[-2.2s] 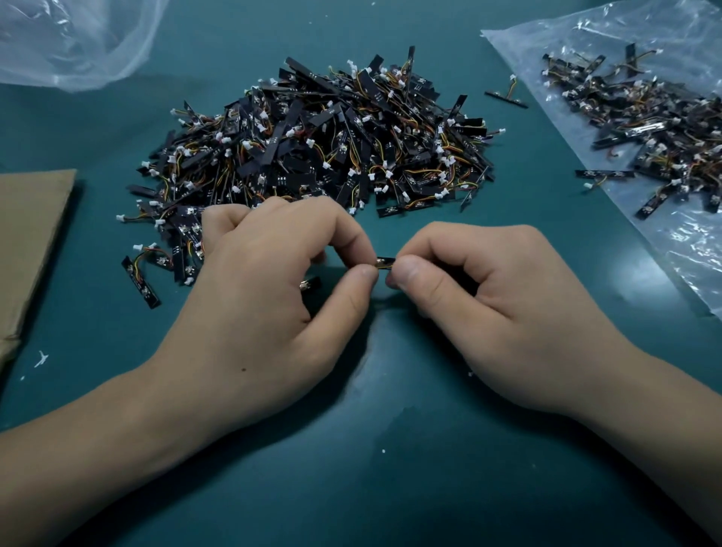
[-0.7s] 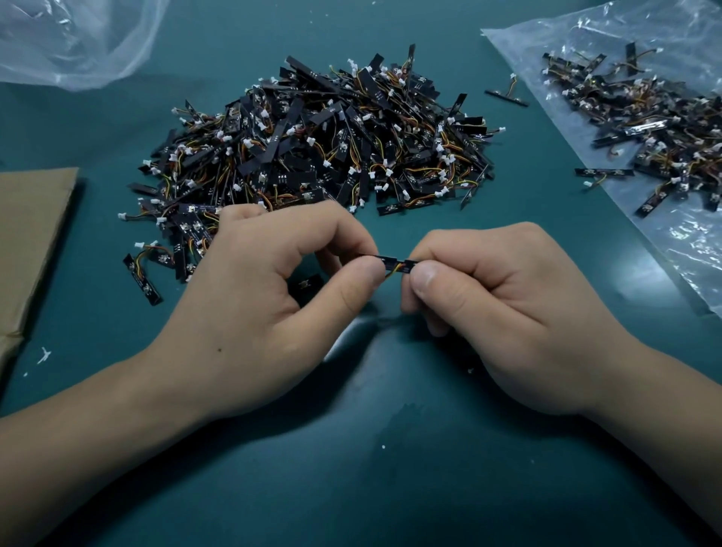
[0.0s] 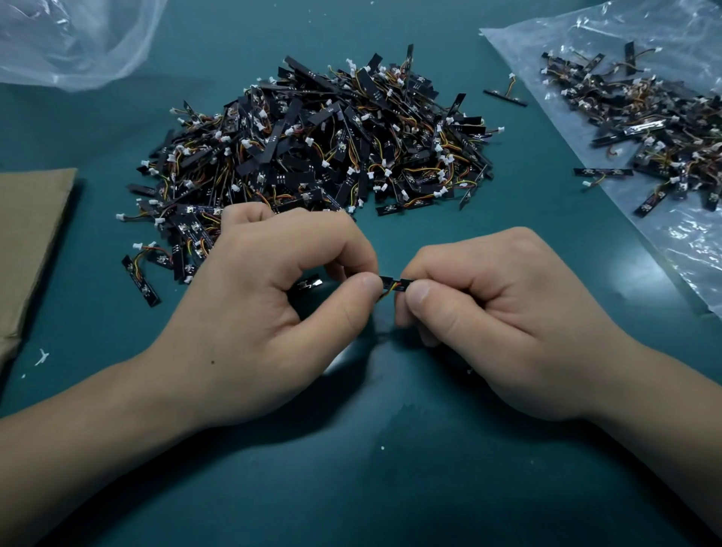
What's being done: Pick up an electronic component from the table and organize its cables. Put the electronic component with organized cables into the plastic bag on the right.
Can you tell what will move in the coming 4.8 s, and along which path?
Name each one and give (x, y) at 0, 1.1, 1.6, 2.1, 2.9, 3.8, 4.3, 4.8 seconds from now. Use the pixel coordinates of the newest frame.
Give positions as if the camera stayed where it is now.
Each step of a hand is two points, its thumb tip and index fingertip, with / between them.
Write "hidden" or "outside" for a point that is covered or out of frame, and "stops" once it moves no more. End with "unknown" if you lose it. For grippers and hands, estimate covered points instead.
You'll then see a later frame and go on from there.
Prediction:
black circuit strip with wires and white plug: (310, 283) (310, 283) (310, 283) (310, 283) (310, 283) (310, 283) (358, 305) (342, 333)
left hand: (374, 285)/(377, 288) (375, 276)/(371, 297) (379, 292)/(366, 295) (378, 271)/(396, 230) (313, 282)/(357, 253) (362, 285)/(378, 245) (353, 286)/(351, 288) (323, 277)/(380, 240)
right hand: (408, 280)/(414, 327) (407, 283)/(415, 327) (410, 289)/(428, 331) (426, 297)/(460, 342) (417, 252)/(401, 246) (380, 299)/(379, 302) (381, 301)/(372, 290) (374, 312)/(389, 292)

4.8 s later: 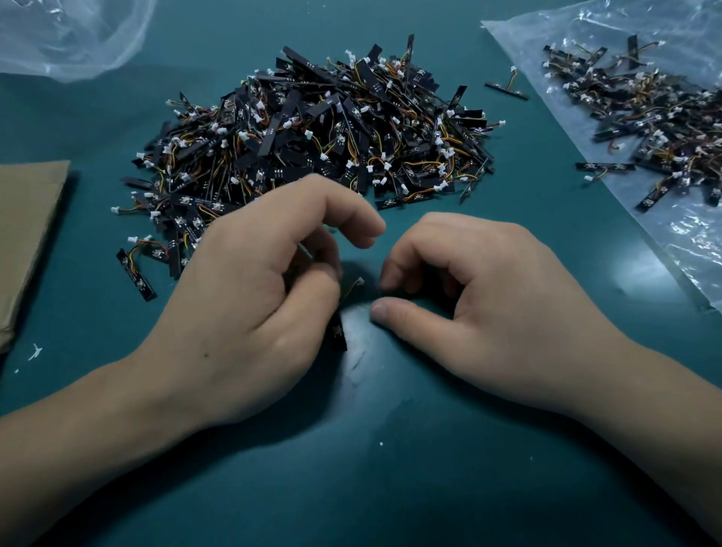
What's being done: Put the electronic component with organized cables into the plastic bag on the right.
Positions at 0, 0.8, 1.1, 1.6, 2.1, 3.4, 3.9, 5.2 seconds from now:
black circuit strip with wires and white plug: (340, 327) (352, 322) (375, 288) (390, 265) (387, 249) (390, 272) (387, 273) (405, 281)
left hand: (320, 270)/(378, 233) (303, 279)/(356, 247) (357, 285)/(376, 277) (382, 274)/(381, 265) (376, 234)/(366, 296) (380, 267)/(374, 300) (377, 270)/(372, 294) (383, 265)/(390, 256)
right hand: (372, 306)/(388, 286) (377, 306)/(373, 308) (393, 272)/(390, 277) (387, 274)/(394, 267) (406, 253)/(405, 249) (405, 256)/(408, 299) (401, 257)/(400, 296) (423, 271)/(485, 310)

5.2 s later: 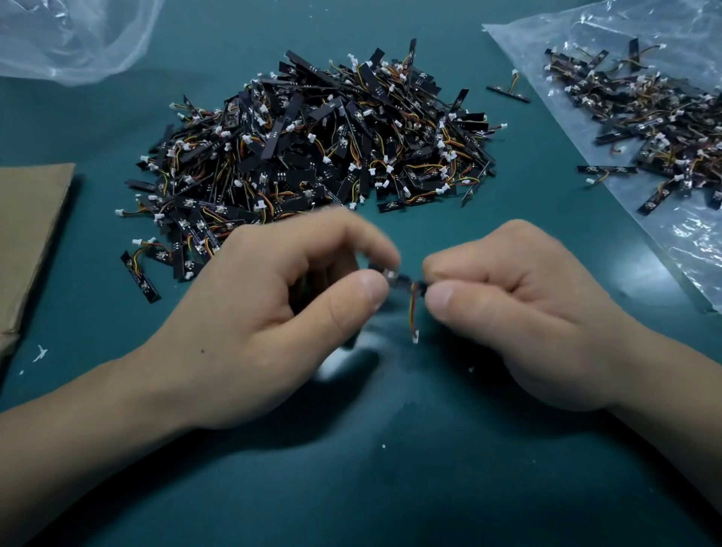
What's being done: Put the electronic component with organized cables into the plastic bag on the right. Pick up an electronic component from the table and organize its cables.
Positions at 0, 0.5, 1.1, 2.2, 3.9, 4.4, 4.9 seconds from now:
black circuit strip with wires and white plug: hidden hidden hidden (375, 283) (402, 262) (403, 291) (402, 293)
left hand: (385, 268)/(392, 259) (370, 300)/(389, 260) (383, 322)/(407, 312) (338, 281)/(389, 192) (384, 278)/(391, 271) unknown
right hand: (425, 274)/(487, 313) (420, 238)/(419, 256) (424, 231)/(421, 249) (394, 283)/(396, 284) (395, 268)/(404, 276) (398, 273)/(429, 323) (409, 287)/(423, 329)

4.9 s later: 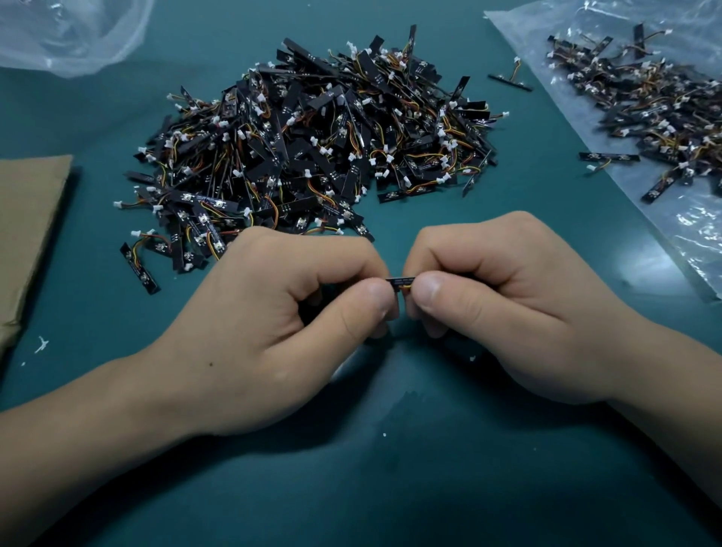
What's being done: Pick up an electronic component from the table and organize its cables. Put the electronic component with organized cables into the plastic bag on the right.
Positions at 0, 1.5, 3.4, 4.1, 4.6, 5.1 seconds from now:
black circuit strip with wires and white plug: (403, 282) (393, 272) hidden (573, 96) stops
black circuit strip with wires and white plug: hidden hidden hidden (365, 258) (397, 252) (475, 177)
left hand: (375, 281)/(375, 293) (378, 273)/(376, 293) (380, 276)/(390, 292) (342, 259)/(361, 255) unknown
right hand: (410, 276)/(423, 318) (400, 263)/(388, 299) (520, 135)/(504, 105) (407, 243)/(392, 244) (381, 272)/(396, 271) (461, 192)/(472, 235)

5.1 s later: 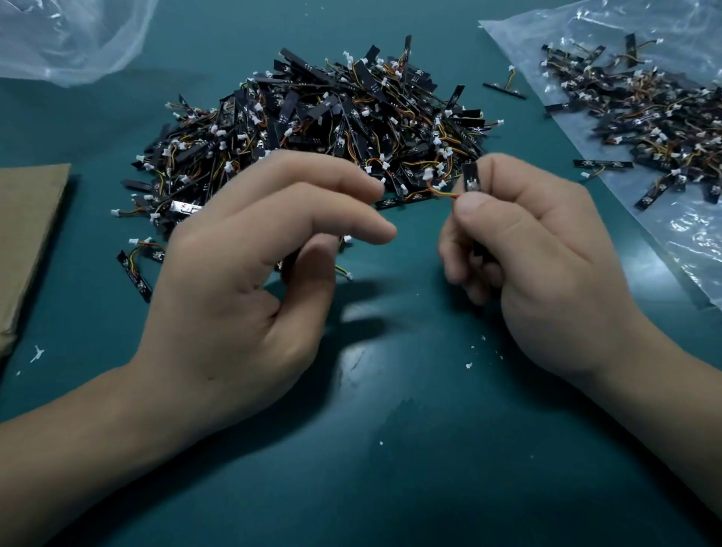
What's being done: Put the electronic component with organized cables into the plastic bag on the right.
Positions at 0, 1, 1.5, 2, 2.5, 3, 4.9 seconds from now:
black circuit strip with wires and white plug: (470, 186) (389, 253) (392, 274) (383, 259) (395, 252) (399, 280) (403, 264)
left hand: (313, 236)/(379, 238) (382, 254)/(369, 171) (384, 275)/(379, 283) (382, 264)/(375, 296) (376, 251)/(366, 263) (390, 274)/(383, 307) (383, 267)/(389, 307)
right hand: (456, 201)/(468, 243) (391, 265)/(387, 284) (401, 272)/(405, 314) (411, 260)/(402, 304) (419, 265)/(456, 309) (408, 274)/(447, 317) (381, 284)/(388, 268)

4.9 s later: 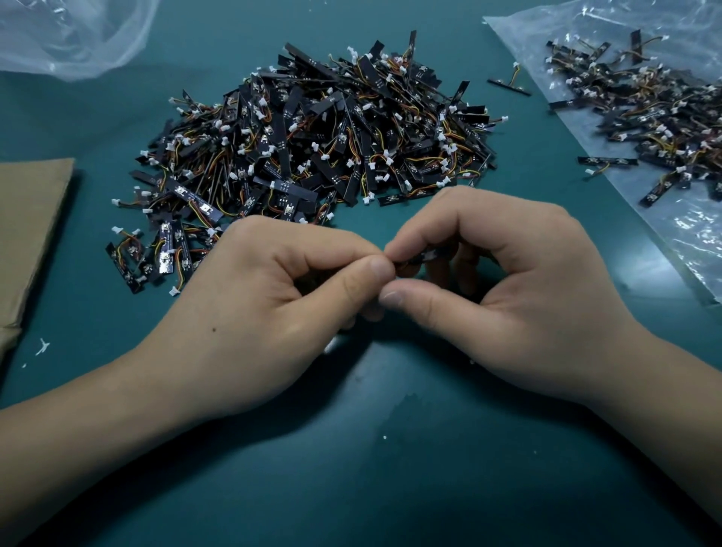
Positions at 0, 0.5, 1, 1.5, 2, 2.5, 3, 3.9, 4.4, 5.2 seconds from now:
black circuit strip with wires and white plug: (408, 259) (392, 274) (392, 263) (380, 289) (372, 281) (378, 268) (383, 255) (388, 252) stops
left hand: (389, 262)/(394, 303) (402, 265)/(392, 308) (388, 264)/(410, 279) (374, 259)/(382, 290) (374, 258)/(384, 298) (379, 254)/(393, 273) (361, 252)/(361, 274) (355, 248)/(357, 267) (361, 251)/(363, 271) (387, 257)/(367, 272)
right hand: (386, 279)/(392, 264) (396, 264)/(393, 266) (401, 272)/(409, 272) (387, 284)/(397, 283) (391, 259)/(389, 264) (404, 250)/(392, 257) (419, 243)/(411, 271) (396, 248)/(381, 237) (401, 246)/(414, 270) (399, 240)/(421, 268)

